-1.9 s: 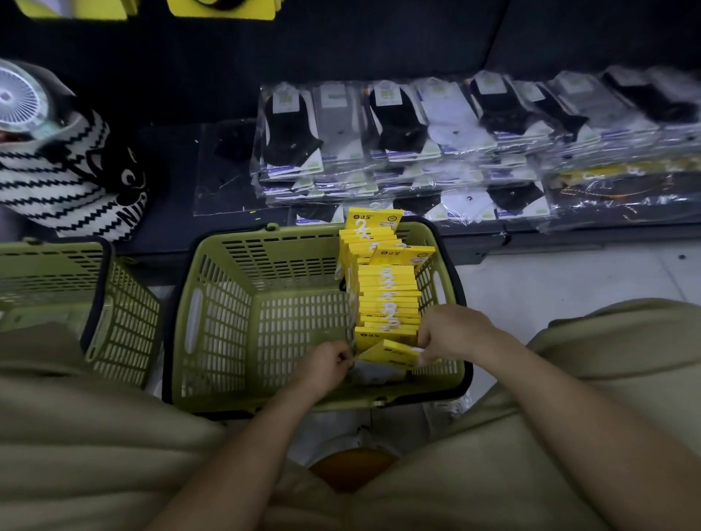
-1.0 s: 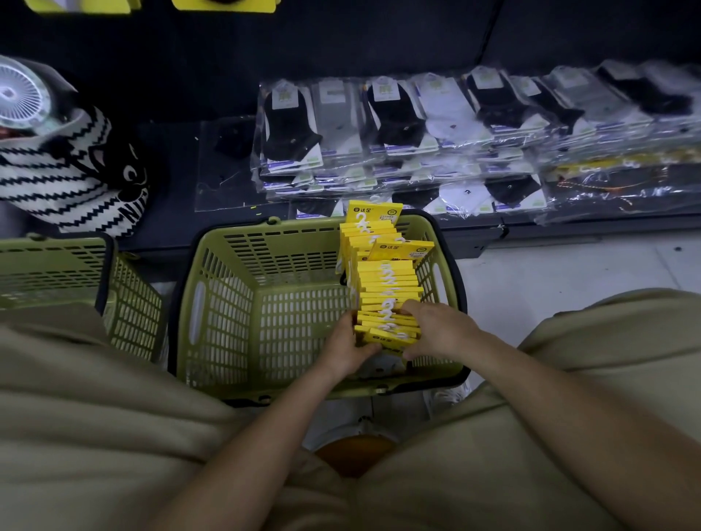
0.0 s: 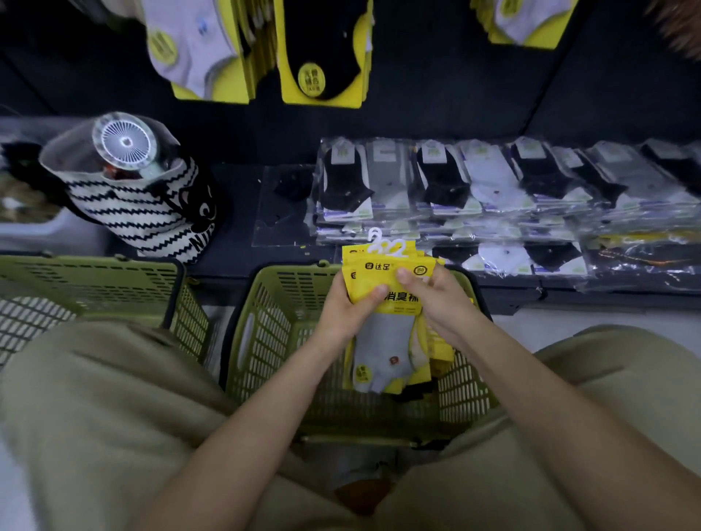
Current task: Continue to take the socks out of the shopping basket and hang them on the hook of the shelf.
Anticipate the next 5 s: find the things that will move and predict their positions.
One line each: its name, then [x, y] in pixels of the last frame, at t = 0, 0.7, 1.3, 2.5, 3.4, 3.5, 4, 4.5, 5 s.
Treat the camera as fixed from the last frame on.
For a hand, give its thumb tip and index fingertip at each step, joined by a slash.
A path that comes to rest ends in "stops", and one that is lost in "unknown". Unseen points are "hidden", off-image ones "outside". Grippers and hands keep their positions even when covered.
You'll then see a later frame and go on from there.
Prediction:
grey socks on yellow card: [388, 325] [400, 154] [398, 6] outside hidden hidden hidden hidden hidden
grey socks on yellow card: hidden hidden hidden [336, 39] outside outside outside outside outside
left hand: [387, 282]/[375, 262] [384, 59]/[384, 50] outside outside outside outside outside outside outside
right hand: [392, 266]/[389, 254] [419, 59]/[439, 52] outside outside outside outside outside outside outside

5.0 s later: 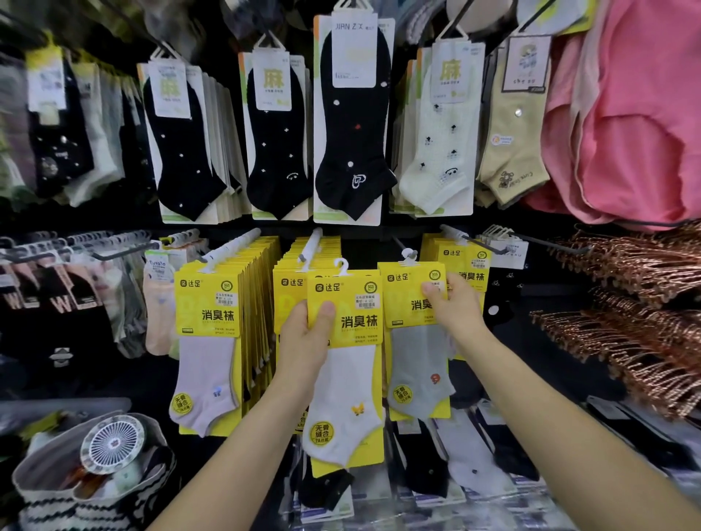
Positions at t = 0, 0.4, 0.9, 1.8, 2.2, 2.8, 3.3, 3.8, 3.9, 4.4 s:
white socks on yellow card: [346, 372] [378, 373] [404, 374] [412, 338] hidden hidden hidden hidden hidden hidden
black socks with yellow motif on yellow card: hidden hidden [358, 372] [350, 378] [399, 369] [410, 345] [406, 329] [398, 321] [394, 324] [392, 333]
left hand: [327, 300]/[335, 295] [366, 300]/[373, 297] [366, 298]/[379, 301] [332, 313]/[346, 311] [391, 309]/[399, 310] [388, 304]/[391, 293] [397, 290]/[393, 268] [391, 292]/[384, 277] [387, 300]/[377, 287] [380, 393]/[357, 379]
right hand: [424, 280]/[429, 284] [405, 297]/[419, 298] [411, 300]/[422, 298] [431, 282]/[443, 281] [433, 304]/[426, 307] [428, 282]/[426, 288] [411, 290]/[419, 273] [411, 293]/[418, 275] [412, 304]/[416, 286] [431, 412]/[442, 382]

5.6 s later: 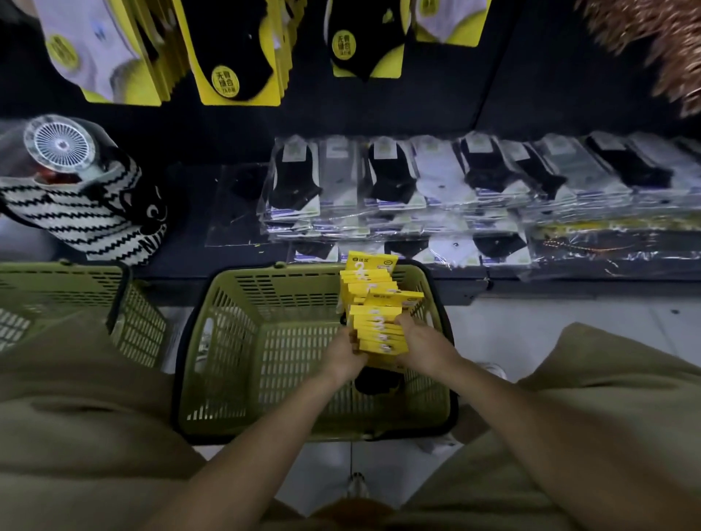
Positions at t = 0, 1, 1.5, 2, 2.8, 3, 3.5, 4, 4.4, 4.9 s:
plain black socks on yellow card: [380, 367] [372, 353] [335, 283] [333, 174] [390, 31] outside outside outside stops
lilac socks on yellow card: hidden hidden hidden hidden [275, 48] [254, 23] [262, 34] [281, 46] [285, 45] [293, 39]
left hand: [368, 353]/[364, 330] [370, 333]/[356, 308] [330, 236]/[321, 222] [312, 106]/[308, 100] [242, 7]/outside outside outside outside [237, 5]/outside [260, 4]/outside
right hand: [393, 361]/[397, 322] [385, 326]/[392, 299] [345, 217]/[362, 214] [340, 143]/[359, 123] outside outside outside outside outside outside

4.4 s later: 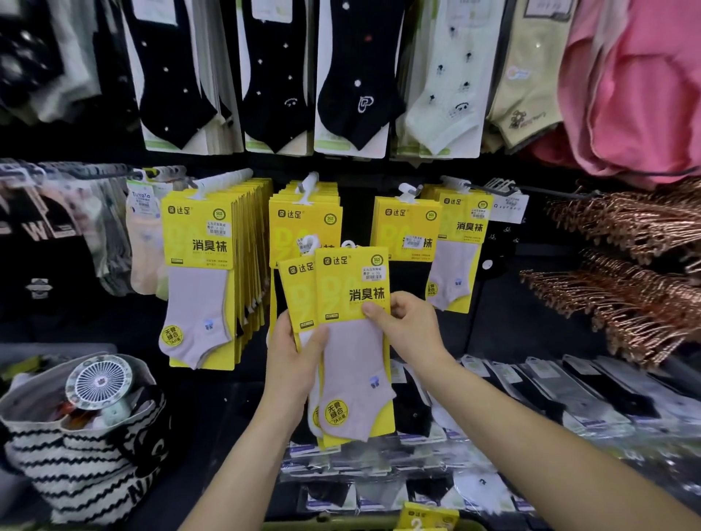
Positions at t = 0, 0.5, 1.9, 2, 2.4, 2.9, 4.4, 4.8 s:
lilac socks on yellow card: [354, 343] [366, 346] [399, 261] [398, 266] [398, 266] [398, 266] hidden hidden
white socks on yellow card: [301, 307] [322, 312] [338, 317] [340, 318] [387, 313] [415, 282] hidden hidden
black socks with yellow motif on yellow card: hidden hidden hidden hidden [333, 323] [320, 310] [404, 286] [392, 282]
left hand: [323, 320]/[317, 303] [340, 321]/[335, 303] [328, 288]/[327, 275] [334, 289]/[331, 275] [320, 284]/[332, 272] [295, 277]/[309, 267] [373, 292]/[369, 276] [352, 381]/[352, 371]
right hand: [364, 301]/[373, 306] [373, 243]/[372, 249] [417, 207]/[429, 213] [384, 239]/[400, 240] [403, 239]/[406, 241] [426, 216]/[430, 217] [429, 220]/[437, 229] [434, 318]/[442, 316]

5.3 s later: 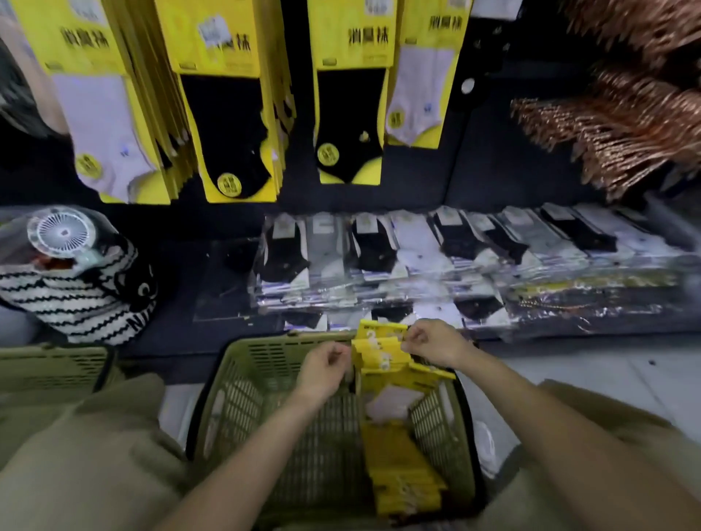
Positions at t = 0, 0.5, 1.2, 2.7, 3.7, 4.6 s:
pale pink socks on yellow card: [394, 396] [393, 395] [395, 399] [387, 404] [347, 318] [342, 246]
left hand: [345, 354]/[347, 355] [357, 381]/[359, 379] [382, 383]/[364, 358] [379, 391]/[361, 368] [348, 302]/[337, 287] [327, 217]/[325, 212]
right hand: [399, 346]/[407, 345] [415, 369]/[418, 371] [399, 382]/[408, 347] [396, 395]/[404, 361] [349, 251]/[355, 247] [369, 129]/[369, 133]

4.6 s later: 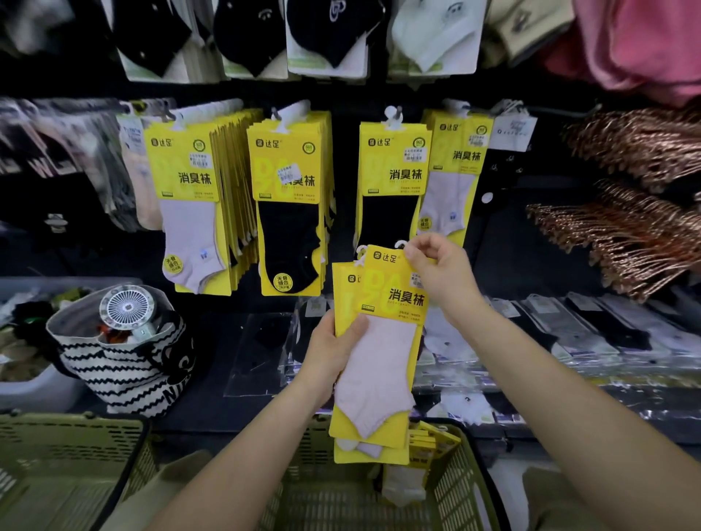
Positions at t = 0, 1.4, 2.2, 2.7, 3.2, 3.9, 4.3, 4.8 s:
pale pink socks on yellow card: [380, 345] [385, 202] [394, 138] hidden hidden hidden hidden hidden
lilac socks on yellow card: hidden [307, 244] [396, 236] [395, 207] [391, 127] [391, 127] [391, 127] hidden
grey socks on yellow card: hidden hidden [340, 247] [314, 244] [353, 247] [373, 259] [386, 248] [389, 202]
cream socks on yellow card: hidden hidden hidden hidden hidden [331, 253] [338, 257] [305, 257]
left hand: [368, 318]/[363, 309] [294, 208]/[294, 200] [334, 188]/[339, 186] [288, 182]/[294, 182] [335, 181]/[341, 180] [357, 212]/[347, 200] [347, 205]/[351, 198] [294, 204]/[296, 196]
right hand: [406, 245]/[406, 250] [405, 115]/[401, 117] [417, 176]/[420, 173] [410, 151]/[412, 150] [370, 165]/[390, 167] [391, 159]/[388, 162] [415, 133]/[412, 142] [398, 110]/[396, 115]

